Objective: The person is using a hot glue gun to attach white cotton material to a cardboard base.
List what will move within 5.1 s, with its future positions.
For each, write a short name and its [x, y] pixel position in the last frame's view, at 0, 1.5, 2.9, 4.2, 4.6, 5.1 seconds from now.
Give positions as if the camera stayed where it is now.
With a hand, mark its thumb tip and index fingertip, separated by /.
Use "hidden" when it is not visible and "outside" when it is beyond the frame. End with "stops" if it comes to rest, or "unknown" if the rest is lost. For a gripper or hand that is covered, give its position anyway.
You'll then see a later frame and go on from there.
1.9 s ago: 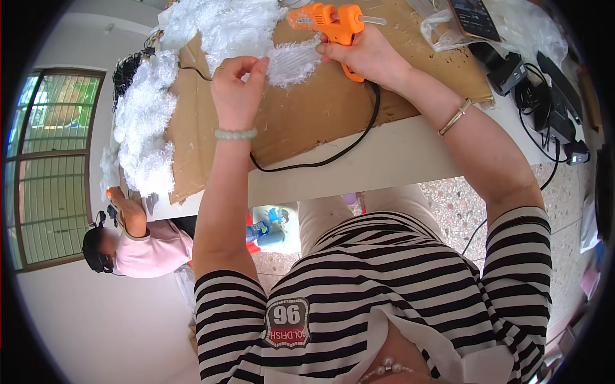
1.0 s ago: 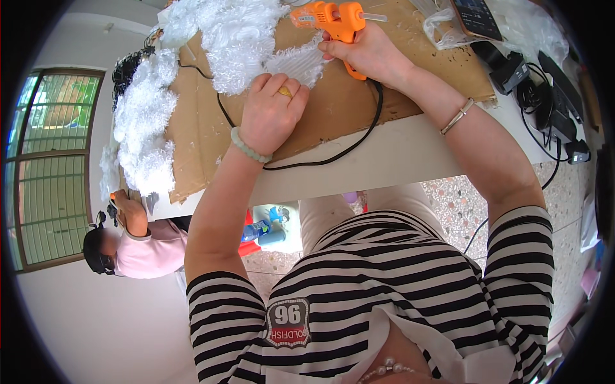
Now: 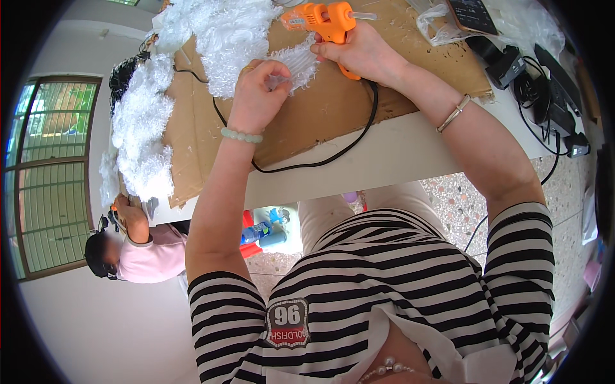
orange hot glue gun: [332, 21] [335, 21] [332, 23] outside outside [381, 24]
white fluffy ribbed fabric piece: [297, 63] [291, 59] [287, 61] [308, 51] [324, 42] [324, 38]
left hand: [286, 83]/[286, 75] [280, 78]/[274, 73] [265, 77]/[259, 74] [278, 47]/[281, 38] [316, 49]/[314, 36] [320, 48]/[312, 32]
right hand: [315, 49]/[317, 42] [322, 49]/[322, 43] [319, 50]/[318, 44] outside [365, 16]/[364, 12] [370, 46]/[372, 46]

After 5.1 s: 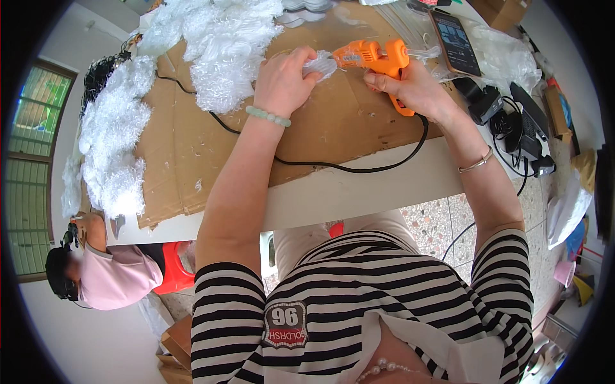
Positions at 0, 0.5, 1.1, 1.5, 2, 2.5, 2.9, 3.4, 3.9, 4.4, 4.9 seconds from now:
orange hot glue gun: [383, 60] [371, 53] [376, 55] [380, 60] [375, 64] [363, 66] [388, 62] [418, 60] [380, 73] [393, 94] [392, 88]
white fluffy ribbed fabric piece: [322, 64] [320, 66] [322, 65] [321, 65] [318, 69] [312, 72] [315, 71] [323, 66] [321, 77] [307, 94] [313, 95]
left hand: [317, 74]/[311, 57] [317, 73]/[310, 56] [316, 73]/[310, 58] [315, 71]/[310, 58] [295, 58]/[305, 52] [293, 58]/[303, 49] [290, 58]/[303, 50] [317, 79]/[312, 73] [309, 90]/[309, 91] [301, 120]/[304, 120] [297, 102]/[297, 102]
right hand: [370, 79]/[371, 79] [361, 71]/[371, 74] [367, 75]/[380, 80] [370, 79]/[386, 87] [365, 88]/[375, 84] [355, 89]/[363, 86] [378, 86]/[381, 83] [397, 68]/[392, 65] [386, 90]/[398, 75] [402, 110]/[400, 84] [346, 120]/[347, 113]

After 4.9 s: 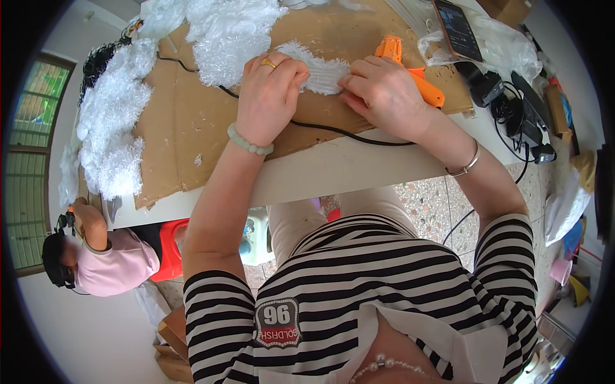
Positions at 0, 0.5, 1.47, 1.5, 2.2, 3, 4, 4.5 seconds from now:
white fluffy ribbed fabric piece: [318, 70] [310, 66] [322, 63] [323, 64] [325, 63] [327, 54] [319, 43] [318, 35]
left hand: [303, 76]/[302, 75] [302, 89]/[298, 83] [309, 79]/[308, 68] [311, 79]/[311, 69] [309, 70]/[307, 73] [310, 60]/[304, 57] [325, 52]/[307, 32] [326, 53]/[310, 29]
right hand: [351, 95]/[352, 88] [347, 95]/[348, 91] [356, 79]/[360, 75] [356, 78]/[359, 76] [350, 61]/[352, 58] [338, 51]/[336, 34] [334, 37]/[337, 20] [333, 7]/[333, 7]

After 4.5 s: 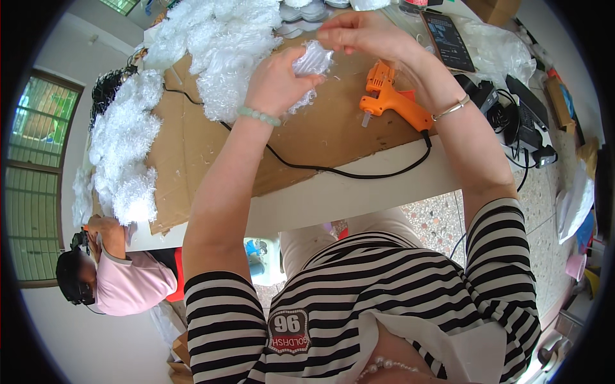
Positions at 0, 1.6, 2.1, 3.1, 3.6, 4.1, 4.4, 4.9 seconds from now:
white fluffy ribbed fabric piece: [311, 65] [293, 127] [290, 116] [300, 123] [306, 125] [290, 97] [288, 83] [285, 83]
left hand: [320, 83]/[304, 60] [266, 76]/[283, 78] [262, 74]/[273, 82] [279, 84]/[280, 81] [281, 89]/[283, 85] [247, 75]/[258, 76] [273, 83]/[278, 85] [275, 87]/[276, 87]
right hand: [321, 38]/[322, 37] [310, 112]/[287, 80] [295, 81]/[294, 81] [288, 83]/[303, 92] [294, 91]/[300, 95] [300, 88]/[302, 88] [302, 68]/[301, 73] [304, 72]/[304, 74]

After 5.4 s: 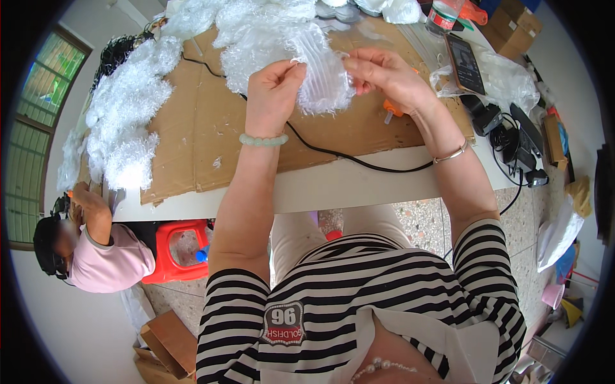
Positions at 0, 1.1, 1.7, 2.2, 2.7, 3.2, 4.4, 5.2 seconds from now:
white fluffy ribbed fabric piece: [320, 69] [320, 64] [333, 61] [322, 65] [314, 60] [329, 41] [285, 42] [116, 146]
left hand: [305, 67]/[306, 68] [301, 64]/[300, 65] [319, 71]/[316, 67] [307, 65]/[306, 64] [295, 58]/[296, 58] [324, 71]/[320, 72] [282, 58]/[275, 51] [92, 147]/[90, 148]
right hand: [346, 60]/[341, 66] [356, 46]/[348, 44] [349, 67]/[353, 68] [355, 50]/[345, 60] [342, 67]/[340, 70] [345, 61]/[341, 66] [364, 43]/[351, 41] [341, 72]/[338, 72]

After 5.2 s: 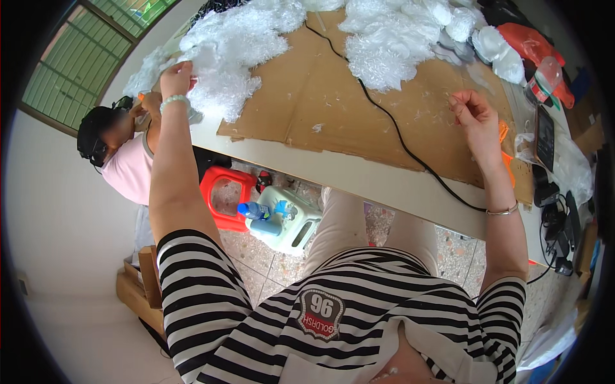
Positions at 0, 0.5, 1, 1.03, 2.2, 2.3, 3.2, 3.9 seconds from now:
left hand: [188, 63]/[184, 63] [386, 96]/[391, 82] [459, 169]/[478, 160] [460, 173]/[478, 165] [458, 157]/[464, 161] [457, 161]/[465, 160] [413, 138]/[422, 130] [430, 174]/[435, 148]
right hand: [452, 100]/[449, 98] [481, 120]/[456, 125] [464, 164]/[444, 166] [461, 170]/[442, 172] [514, 188]/[482, 186] [489, 184]/[476, 177] [444, 204]/[443, 197] [440, 189]/[439, 176]

